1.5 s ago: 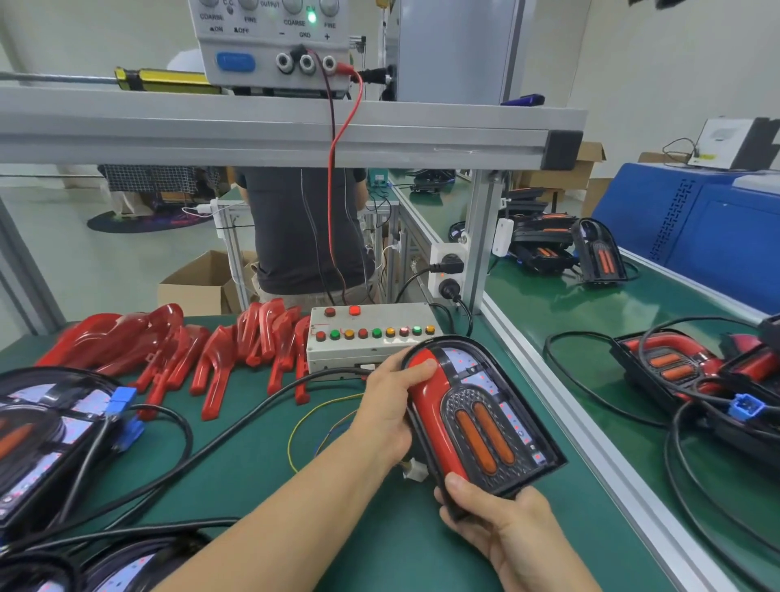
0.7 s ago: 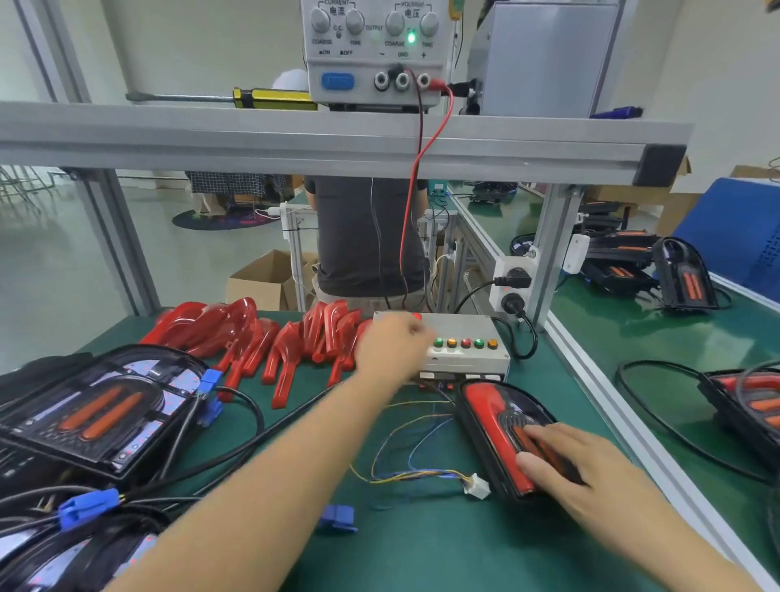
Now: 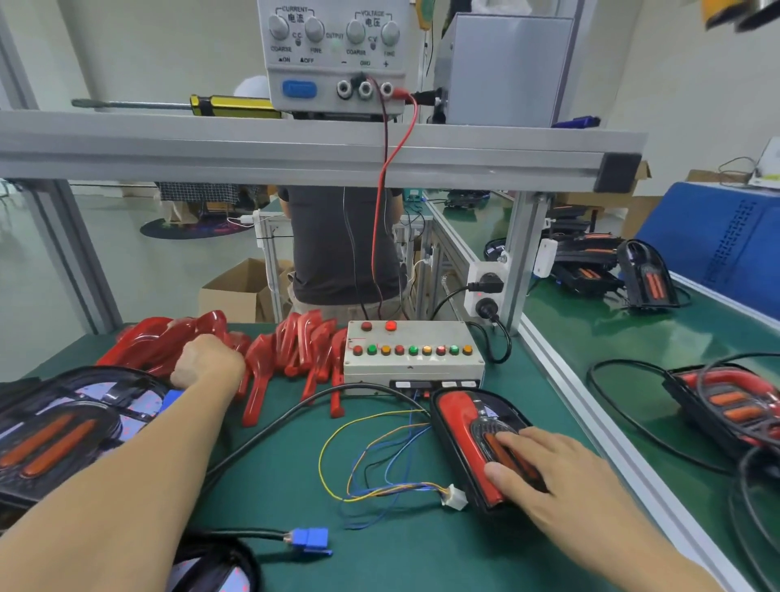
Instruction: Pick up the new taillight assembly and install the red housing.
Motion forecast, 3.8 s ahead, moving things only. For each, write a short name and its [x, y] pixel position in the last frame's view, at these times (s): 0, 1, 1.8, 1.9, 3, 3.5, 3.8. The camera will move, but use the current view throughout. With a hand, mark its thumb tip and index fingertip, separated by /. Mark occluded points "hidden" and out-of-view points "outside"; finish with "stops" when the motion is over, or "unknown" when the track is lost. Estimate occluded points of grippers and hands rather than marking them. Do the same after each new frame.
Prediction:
black taillight assembly with red trim and cable: [486, 446] [481, 452] [509, 450] [513, 453] [505, 460] [508, 461] [518, 447]
curved red housing piece: [236, 345] [427, 347] [544, 412] [537, 420] [527, 427] [531, 427] [542, 415]
left hand: [223, 350]/[204, 355] [405, 324]/[413, 321] [444, 396]/[432, 409] [439, 400]/[435, 407] [491, 374]/[470, 384] [495, 375]/[482, 384] [470, 335]/[484, 369]
right hand: [488, 464]/[487, 426] [452, 403]/[448, 390] [556, 432]/[546, 426] [551, 435]/[544, 428] [515, 454]/[508, 434] [522, 460]/[513, 438] [530, 455]/[524, 433]

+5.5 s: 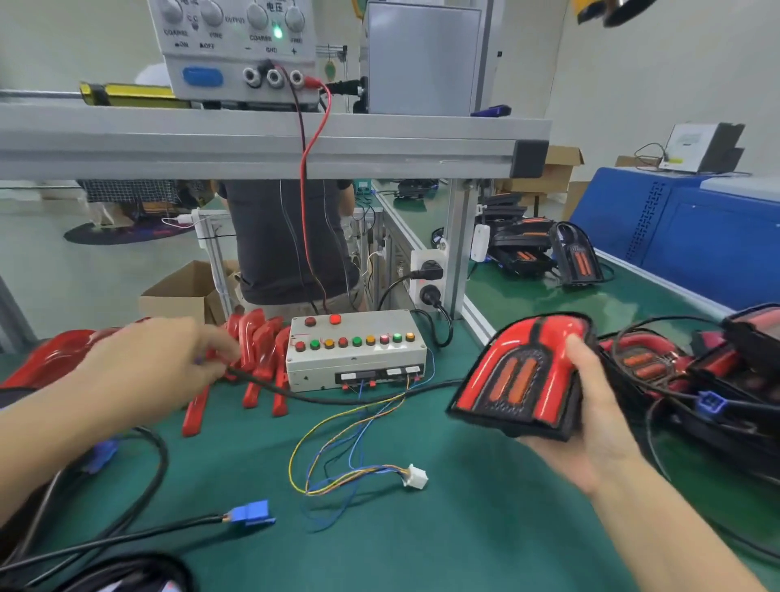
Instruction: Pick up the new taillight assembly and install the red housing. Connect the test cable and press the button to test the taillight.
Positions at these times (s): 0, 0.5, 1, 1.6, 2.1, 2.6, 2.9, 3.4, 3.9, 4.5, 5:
black taillight assembly with red trim and cable: [524, 376] [489, 417] [491, 417] [491, 417] [491, 417] [491, 417] [491, 417] [491, 417] [485, 415] [450, 387] [447, 389]
curved red housing piece: [558, 366] [522, 407] [521, 400] [521, 400] [521, 400] [521, 400] [521, 400] [521, 400] [517, 398] [483, 370] [480, 373]
white test connector with colored wires: [414, 477] [414, 477] [414, 477] [409, 460] [357, 357] [354, 376] [355, 377] [348, 389] [348, 440] [358, 471] [364, 507]
left hand: [224, 361]/[239, 361] [379, 402]/[391, 407] [436, 387]/[419, 417] [389, 453]/[402, 459] [348, 357]/[357, 355] [347, 373]/[359, 371] [354, 378]/[366, 379] [349, 392]/[361, 386] [342, 431]/[357, 437] [352, 465]/[369, 460] [288, 368]/[302, 319]
right hand: [565, 339]/[513, 347] [507, 378]/[512, 420] [423, 386]/[407, 380] [442, 355]/[429, 322] [399, 366]/[394, 394] [386, 366]/[384, 411] [381, 366]/[379, 412] [385, 367]/[392, 386] [505, 402]/[492, 415] [485, 376]/[457, 373] [484, 380]/[455, 377]

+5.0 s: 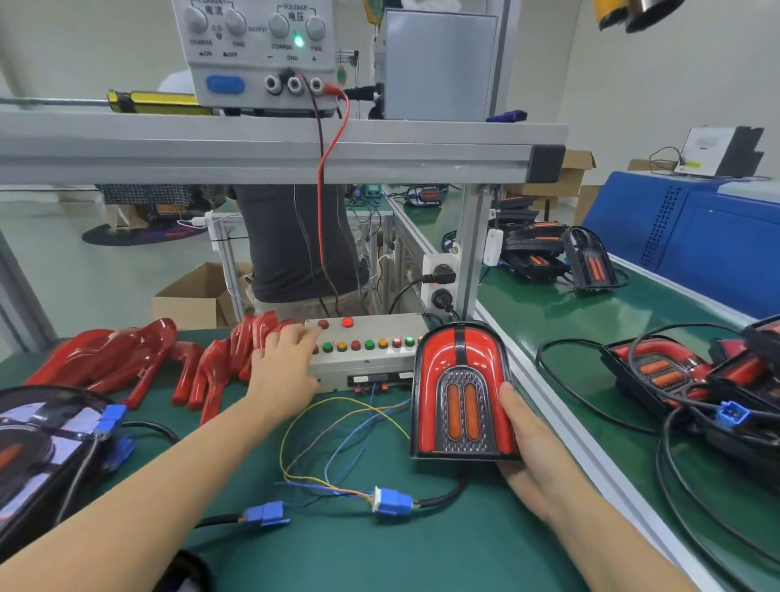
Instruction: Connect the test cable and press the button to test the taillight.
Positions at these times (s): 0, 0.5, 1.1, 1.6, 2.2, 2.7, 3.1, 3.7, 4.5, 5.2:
black taillight assembly with red trim and cable: [463, 394] [456, 398] [459, 401] [475, 401] [479, 401] [488, 396] [483, 395] [511, 402] [507, 405] [504, 423]
curved red housing piece: [495, 378] [488, 381] [491, 383] [509, 385] [513, 383] [523, 380] [520, 380] [552, 387] [551, 392] [541, 414]
left hand: [302, 370]/[316, 321] [292, 374]/[312, 327] [304, 365]/[315, 329] [390, 374]/[409, 323] [417, 378]/[407, 328] [393, 382]/[409, 334] [392, 383]/[408, 332] [402, 376]/[410, 330] [399, 380]/[411, 331] [381, 512]/[397, 482]
right hand: [498, 385]/[468, 382] [492, 385]/[463, 382] [509, 385]/[464, 389] [524, 391]/[482, 393] [526, 386]/[478, 393] [527, 385]/[484, 388] [525, 384]/[481, 388] [547, 384]/[510, 383] [540, 385]/[504, 389] [533, 399]/[513, 411]

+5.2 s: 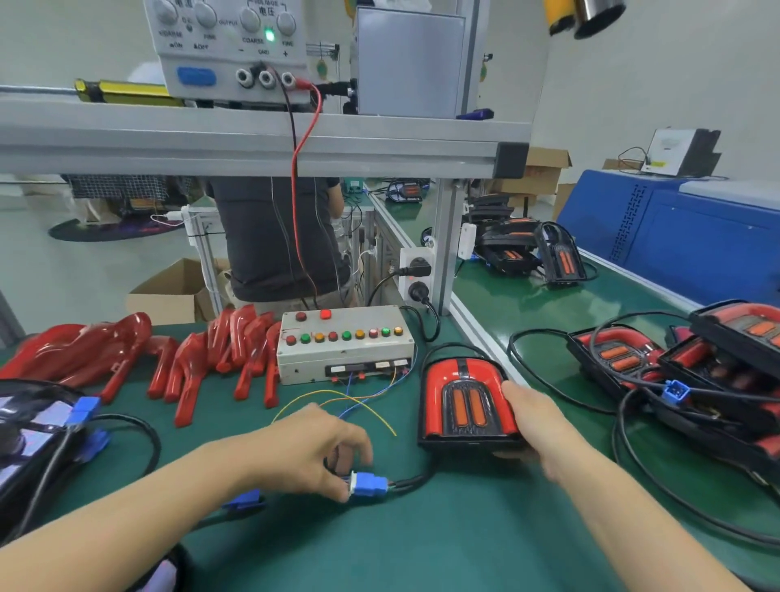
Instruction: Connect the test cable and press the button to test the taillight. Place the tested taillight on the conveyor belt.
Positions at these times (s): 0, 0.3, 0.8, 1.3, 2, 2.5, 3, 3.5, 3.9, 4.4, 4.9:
black taillight assembly with red trim and cable: [468, 403] [468, 403] [468, 403] [468, 403] [468, 403] [469, 396] [481, 364] [582, 285] [776, 223] [768, 309] outside
curved red housing piece: [496, 389] [489, 389] [489, 389] [489, 389] [496, 378] [500, 373] [520, 337] [624, 271] outside outside outside
white test connector with colored wires: [352, 485] [350, 449] [354, 434] [348, 442] [327, 481] stops
left hand: [355, 493]/[371, 465] [349, 450]/[364, 443] [358, 443]/[366, 429] [342, 454]/[350, 446] [425, 386]/[410, 381] [458, 422]/[459, 413] [454, 386]/[459, 371] [420, 446]/[423, 422] [418, 452]/[428, 425] stops
right hand: [501, 384]/[482, 396] [470, 368]/[476, 360] [353, 436]/[364, 430] [353, 437]/[364, 444] [473, 374]/[495, 407] [459, 405]/[467, 397] [465, 381]/[487, 355] [581, 280]/[623, 281] [765, 210]/outside outside outside

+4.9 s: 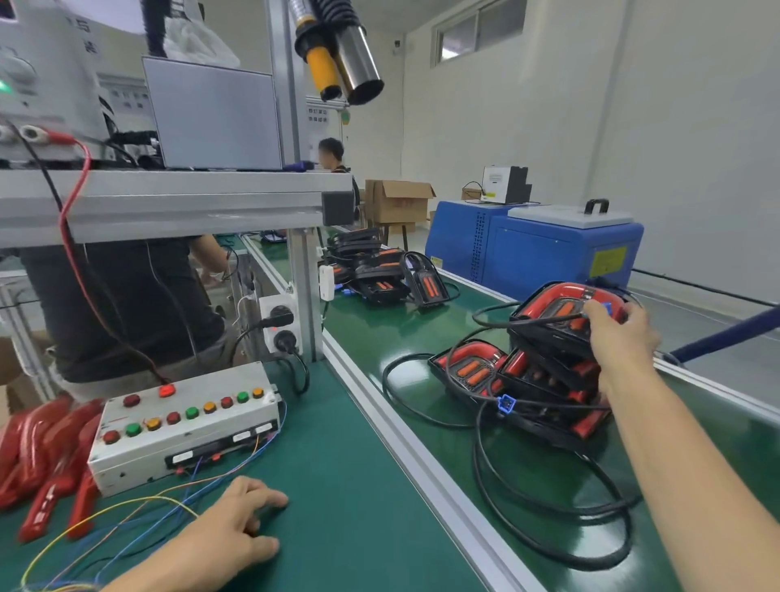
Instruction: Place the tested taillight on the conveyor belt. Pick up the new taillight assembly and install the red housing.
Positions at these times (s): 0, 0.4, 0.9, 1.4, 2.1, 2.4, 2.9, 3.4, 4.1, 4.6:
black taillight assembly with red trim and cable: [568, 317] [600, 336] [649, 359] [666, 405] [683, 492] hidden hidden hidden hidden hidden
curved red housing piece: [604, 300] [639, 323] hidden hidden hidden hidden hidden hidden hidden hidden
left hand: [285, 534]/[296, 493] [286, 539]/[298, 497] [285, 541]/[297, 501] [284, 543]/[297, 502] [241, 518]/[268, 473] [37, 441]/[66, 423] outside outside outside outside
right hand: [590, 302]/[618, 302] [533, 351]/[584, 311] [633, 407]/[659, 371] [612, 440]/[698, 418] [429, 423]/[433, 384] [274, 519]/[267, 475] outside outside outside outside

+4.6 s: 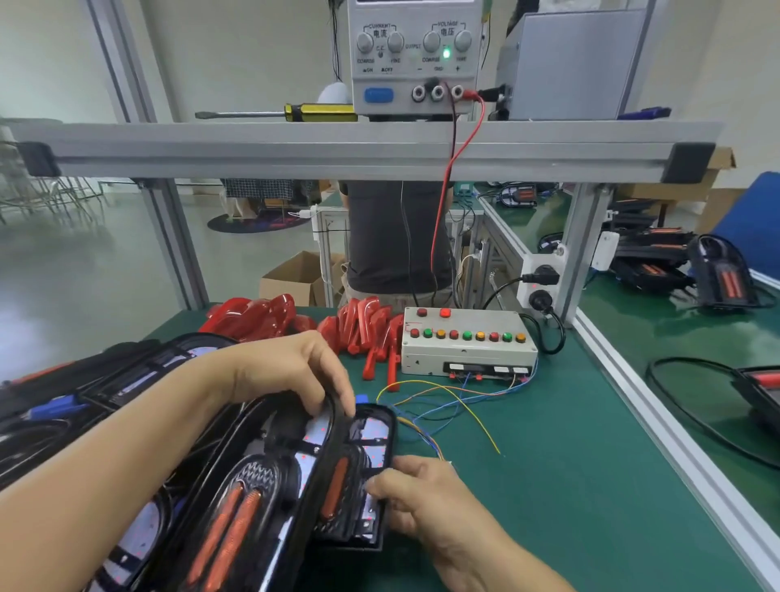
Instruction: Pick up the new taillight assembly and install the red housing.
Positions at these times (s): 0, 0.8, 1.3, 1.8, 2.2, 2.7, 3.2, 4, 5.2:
black taillight assembly with exposed LED boards: [353, 478] [565, 351] [599, 360] [586, 425] [591, 412] [572, 432] [564, 440] [557, 443] [536, 437]
black taillight assembly with exposed LED boards: [241, 503] [256, 503] [300, 471] stops
curved red housing piece: [329, 333] [329, 333] [329, 333] [329, 333] [329, 333] [329, 333] [329, 333] [327, 329] [533, 375]
left hand: [313, 420]/[352, 418] [318, 436]/[351, 432] [395, 353]/[407, 349] [332, 376]/[362, 354] [335, 364]/[338, 359] [400, 476]/[427, 446] [390, 395]/[395, 396] [325, 360]/[321, 355] [493, 357]/[494, 357]
right hand: [367, 497]/[354, 484] [577, 351]/[568, 351] [610, 361]/[597, 362] [602, 425]/[591, 430] [611, 407]/[599, 412] [590, 425]/[574, 438] [588, 426]/[560, 449] [578, 429]/[583, 465] [531, 394]/[526, 392]

